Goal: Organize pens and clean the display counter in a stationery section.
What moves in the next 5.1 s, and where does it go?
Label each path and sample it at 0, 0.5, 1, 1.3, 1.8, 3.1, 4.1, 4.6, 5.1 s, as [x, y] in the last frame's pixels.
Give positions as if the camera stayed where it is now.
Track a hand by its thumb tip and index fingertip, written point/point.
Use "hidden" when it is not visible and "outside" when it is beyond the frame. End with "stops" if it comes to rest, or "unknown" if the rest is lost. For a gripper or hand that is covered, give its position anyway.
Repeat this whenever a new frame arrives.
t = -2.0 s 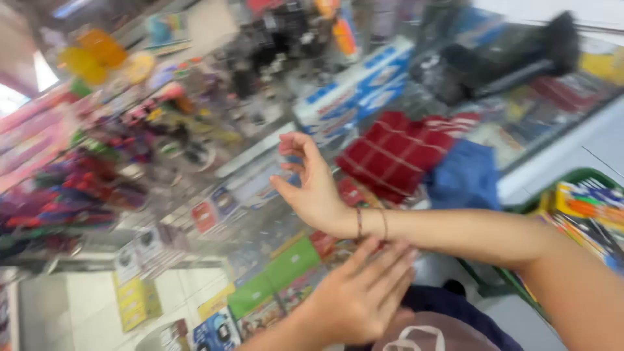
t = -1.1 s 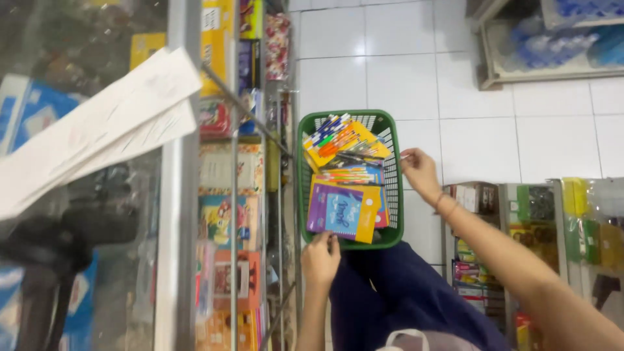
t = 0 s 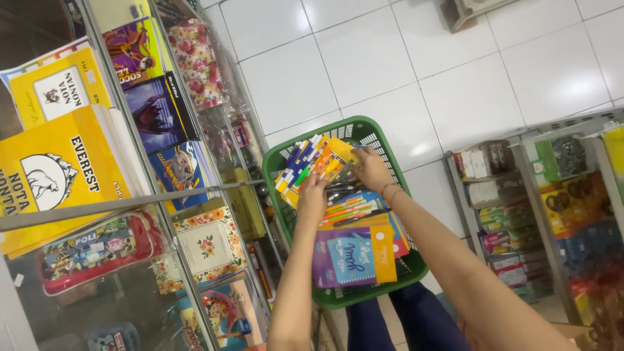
bunch of green, purple and orange pens: hidden hidden hidden hidden hidden [413, 196] outside hidden hidden
left hand: [324, 191]/[328, 183] [322, 191]/[330, 180] [346, 197]/[342, 179] [350, 196]/[345, 179] [353, 197]/[346, 177] [352, 181]/[350, 178] unknown
right hand: [352, 169]/[352, 151] [356, 175]/[348, 161] [358, 170]/[350, 166] [360, 172]/[351, 166] [365, 160]/[360, 155] [408, 236]/[402, 231] outside unknown

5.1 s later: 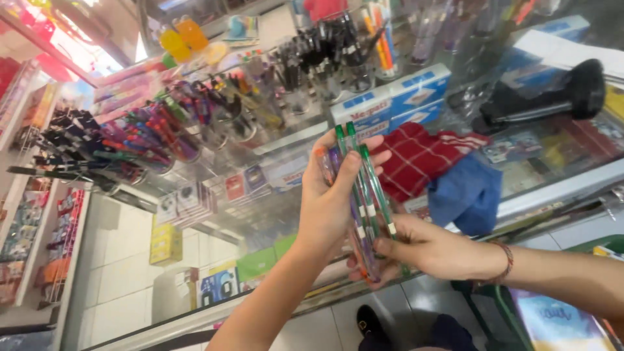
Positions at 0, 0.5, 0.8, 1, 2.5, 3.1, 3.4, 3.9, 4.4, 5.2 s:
bunch of green, purple and orange pens: [357, 202] [310, 181] [337, 175] [335, 160] [239, 36] [249, 81] [251, 85] [253, 91] [247, 100] [257, 91]
left hand: [353, 153]/[348, 126] [267, 149]/[265, 133] [319, 189]/[308, 140] [319, 172]/[318, 145] [251, 115]/[240, 96] [241, 115]/[234, 105] [237, 114]/[233, 106] [221, 112]/[216, 109] [223, 114]/[216, 103] [225, 110]/[212, 86]
right hand: [375, 245]/[354, 249] [328, 207]/[326, 213] [354, 179]/[354, 182] [331, 159]/[341, 163] [202, 16]/outside [228, 79]/[225, 68] [238, 86]/[233, 75] [246, 82]/[232, 67] [237, 89]/[221, 76] [255, 89]/[211, 75]

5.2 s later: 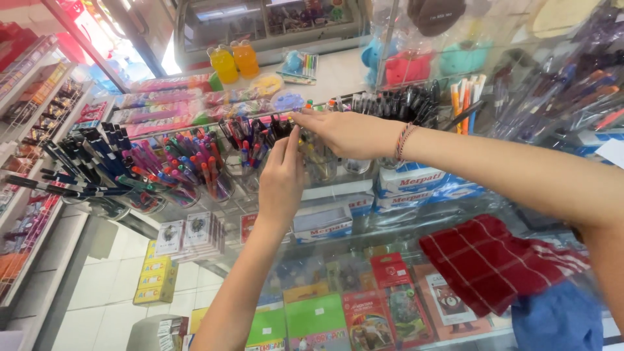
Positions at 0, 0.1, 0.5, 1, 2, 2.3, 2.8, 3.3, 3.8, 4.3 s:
clear cup packed with black pens: [390, 109] [390, 109] [390, 109] [419, 121] [370, 203] [269, 248] [235, 266] [228, 266] [231, 259] [231, 259]
clear cup of black pens: [424, 109] [424, 109] [435, 116] [446, 123] [406, 192] [313, 227] [283, 235] stops
clear cup of black-and-silver pens: [358, 161] [358, 161] [358, 161] [358, 161] [358, 161] [358, 161] [358, 161] [358, 161] [385, 139] [401, 249]
left hand: [298, 154]/[296, 127] [299, 155]/[295, 127] [342, 189]/[347, 169] [400, 171]/[411, 142] [358, 253]/[370, 233] [277, 306]/[284, 281] [250, 325]/[254, 296] [257, 323]/[247, 303] [270, 340]/[260, 328] [272, 343]/[263, 330]
right hand: [335, 137]/[293, 112] [320, 141]/[292, 111] [409, 110]/[402, 93] [471, 158]/[471, 143] [429, 240]/[431, 231] [338, 286]/[342, 265] [313, 279]/[305, 267] [341, 303]/[358, 292] [386, 160]/[385, 149] [418, 285]/[408, 273]

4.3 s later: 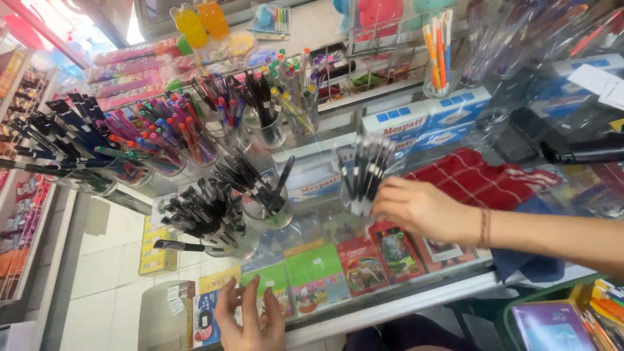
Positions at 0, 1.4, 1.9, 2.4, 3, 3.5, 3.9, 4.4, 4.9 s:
clear cup of black-and-silver pens: [364, 182] [301, 230] stops
clear cup of orange and blue pens: [439, 59] [442, 60] [538, 85] [575, 73] [621, 50] [606, 39] stops
red checked cloth: [473, 182] [493, 181] [502, 183] [561, 78] [551, 95] stops
blue cloth: [527, 255] [527, 255] [527, 255] [527, 255] [527, 255] [381, 140] [451, 128] [443, 159] [418, 134]
left hand: [264, 291]/[253, 280] [489, 234]/[490, 188] [517, 226]/[527, 170] [542, 112]/[534, 74] outside/[606, 146] [402, 151]/[399, 131] [462, 147]/[469, 131] [422, 148]/[409, 121] [414, 137]/[410, 115]
right hand: [389, 219]/[378, 209] [462, 88]/[461, 79] [569, 115]/[567, 106] [609, 98]/[610, 91] outside [575, 151]/[569, 134] [483, 110]/[469, 99] [470, 144]/[447, 115] [437, 142]/[425, 119]

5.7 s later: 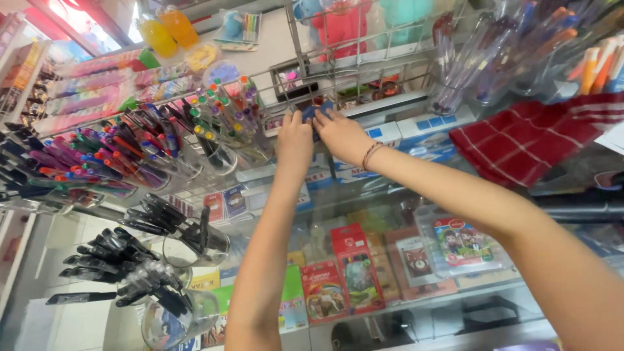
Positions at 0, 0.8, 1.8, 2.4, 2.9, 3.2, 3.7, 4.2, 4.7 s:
blue cloth: [314, 115] [379, 98] [341, 189] [311, 134] [310, 323] [408, 296] [391, 340] outside [371, 323]
left hand: [309, 129]/[308, 124] [374, 118]/[375, 100] [330, 212]/[342, 188] [301, 157]/[307, 136] outside/[309, 333] [413, 340]/[421, 302] outside outside outside/[382, 326]
right hand: [330, 138]/[319, 121] [390, 117]/[388, 103] [367, 204]/[355, 186] [329, 149]/[319, 138] outside/[325, 327] [467, 338]/[433, 298] outside outside outside/[399, 343]

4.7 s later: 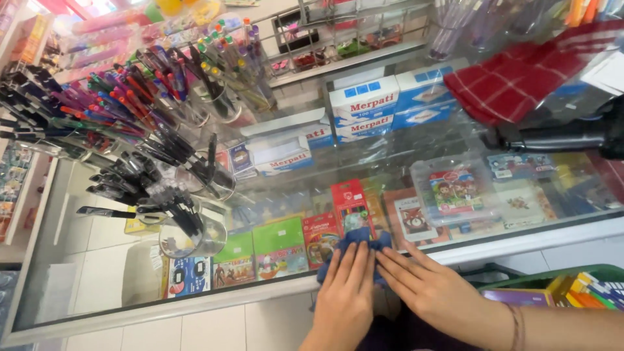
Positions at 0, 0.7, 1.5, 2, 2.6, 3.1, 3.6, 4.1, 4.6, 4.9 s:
red checked cloth: [512, 83] [512, 83] [550, 58] [437, 172] [383, 89] [321, 69] [317, 97] [342, 189] [497, 227] [422, 240]
blue cloth: [359, 252] [347, 230] outside outside outside outside hidden hidden hidden hidden
left hand: [372, 284]/[368, 250] [346, 267]/[353, 238] [538, 88]/[530, 66] [431, 197]/[438, 153] [382, 114]/[388, 79] [319, 91]/[315, 62] [319, 125]/[314, 93] [355, 228]/[347, 187] [487, 265]/[510, 227] [421, 292]/[423, 244]
right hand: [408, 296]/[383, 263] [386, 268]/[369, 242] outside [533, 187]/[543, 129] [394, 130]/[399, 90] [337, 96]/[329, 69] [340, 126]/[326, 100] [383, 224]/[357, 193] [528, 281]/[516, 243] [458, 275]/[437, 243]

